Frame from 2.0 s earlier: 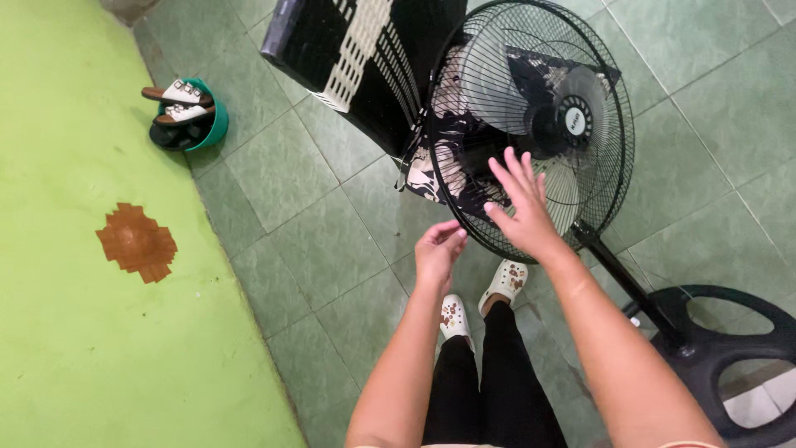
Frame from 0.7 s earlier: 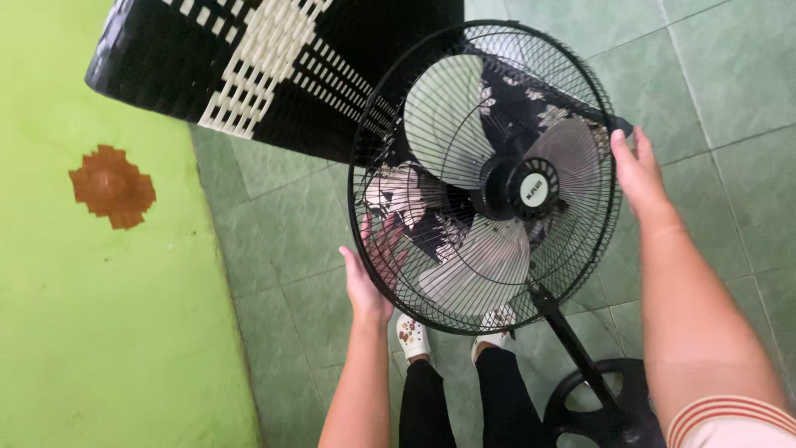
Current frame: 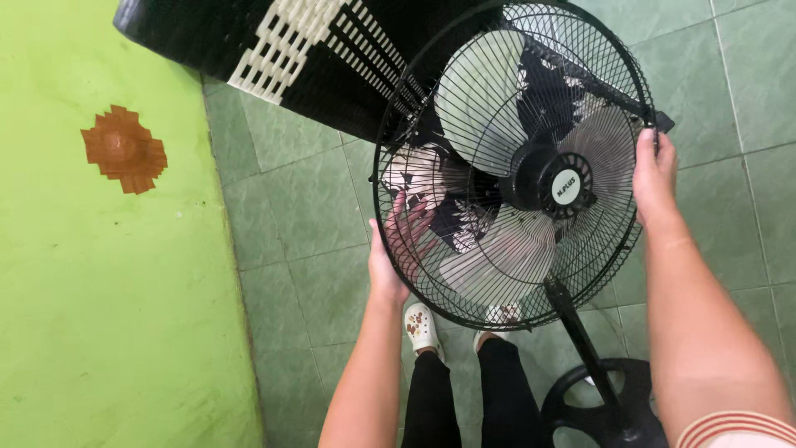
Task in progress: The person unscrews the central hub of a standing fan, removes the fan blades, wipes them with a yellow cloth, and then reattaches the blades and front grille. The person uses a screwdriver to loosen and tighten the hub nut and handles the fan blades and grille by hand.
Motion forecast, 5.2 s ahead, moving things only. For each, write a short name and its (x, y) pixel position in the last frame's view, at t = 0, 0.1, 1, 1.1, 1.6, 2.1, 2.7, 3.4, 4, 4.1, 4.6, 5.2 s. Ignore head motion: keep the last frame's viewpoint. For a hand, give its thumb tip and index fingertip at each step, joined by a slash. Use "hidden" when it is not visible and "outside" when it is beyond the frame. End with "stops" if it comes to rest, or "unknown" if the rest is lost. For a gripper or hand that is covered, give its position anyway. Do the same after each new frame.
black standing fan: (550, 184) (551, 184) (532, 149) (528, 144) (541, 150) (523, 137) (507, 141) (506, 200) (463, 192) (463, 191) (493, 199) (464, 230)
left hand: (370, 218)/(401, 196) (369, 225)/(398, 201) (550, 307)/(586, 258) (544, 309)/(576, 248) (547, 304)/(574, 241) (552, 299)/(578, 238) (543, 295)/(569, 235) (554, 266)/(551, 251) (553, 275)/(545, 251) (554, 274)/(545, 245) (548, 279)/(551, 233) (556, 266)/(549, 256)
right hand: (647, 136)/(643, 132) (654, 132)/(662, 127) (591, 233)/(613, 212) (595, 233)/(609, 215) (544, 294)/(538, 285) (523, 298)/(515, 290) (506, 303)/(498, 290) (581, 236)/(578, 221) (558, 246)/(547, 236) (557, 248)/(547, 233) (560, 238)/(552, 228) (571, 151)/(565, 136)

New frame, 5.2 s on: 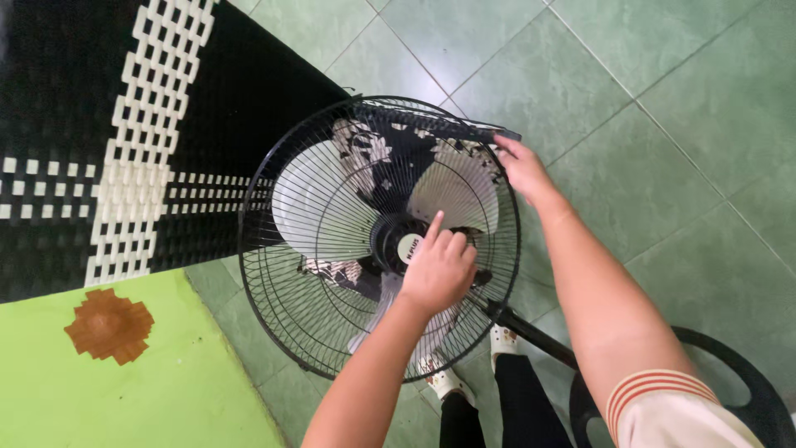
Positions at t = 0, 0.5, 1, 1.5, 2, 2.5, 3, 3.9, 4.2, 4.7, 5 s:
black standing fan: (404, 246) (406, 247) (406, 247) (436, 280) (430, 288) (425, 291) (403, 298) (391, 300) (395, 299) (394, 298) (385, 306)
left hand: (472, 268)/(464, 260) (473, 270)/(463, 261) (453, 252)/(447, 238) (385, 219)/(337, 163) (382, 212)/(329, 162) (375, 203)/(332, 159) (330, 287)/(299, 267) (350, 300)/(303, 274) (351, 300)/(308, 274) (321, 270)/(312, 250) (304, 272)/(300, 240)
right hand: (501, 152)/(495, 138) (506, 151)/(493, 144) (467, 128)/(472, 114) (417, 131)/(408, 126) (417, 131)/(413, 138) (418, 132)/(418, 140) (317, 222)/(314, 213) (321, 235)/(335, 220) (327, 233)/(335, 220) (326, 230)/(331, 204) (338, 266)/(354, 227)

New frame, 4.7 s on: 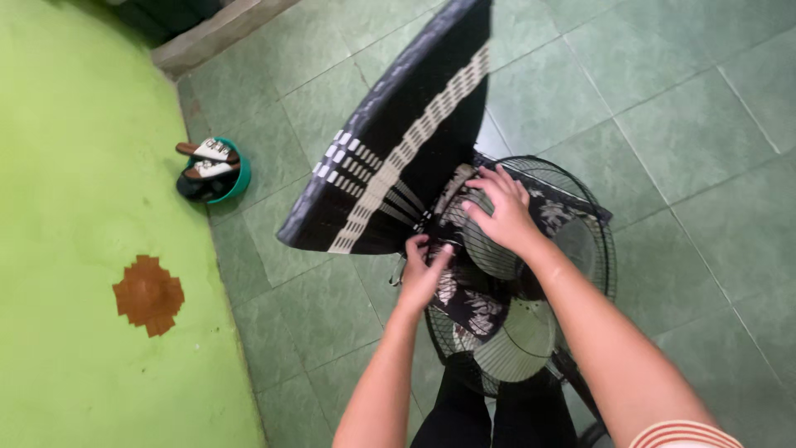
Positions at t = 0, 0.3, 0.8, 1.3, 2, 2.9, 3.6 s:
black standing fan: (529, 276) (518, 285) (527, 281) (544, 278) (491, 236) (531, 198) outside
left hand: (451, 249)/(427, 237) (439, 249)/(420, 225) (467, 254)/(447, 214) (461, 229)/(454, 207) (479, 331)/(486, 326) (524, 309)/(523, 294) (668, 331)/(674, 290)
right hand: (467, 210)/(471, 188) (480, 242)/(493, 209) (473, 245)/(495, 212) (574, 268)/(574, 250) (560, 333)/(563, 314) (560, 303)/(568, 306) (767, 283)/(771, 291)

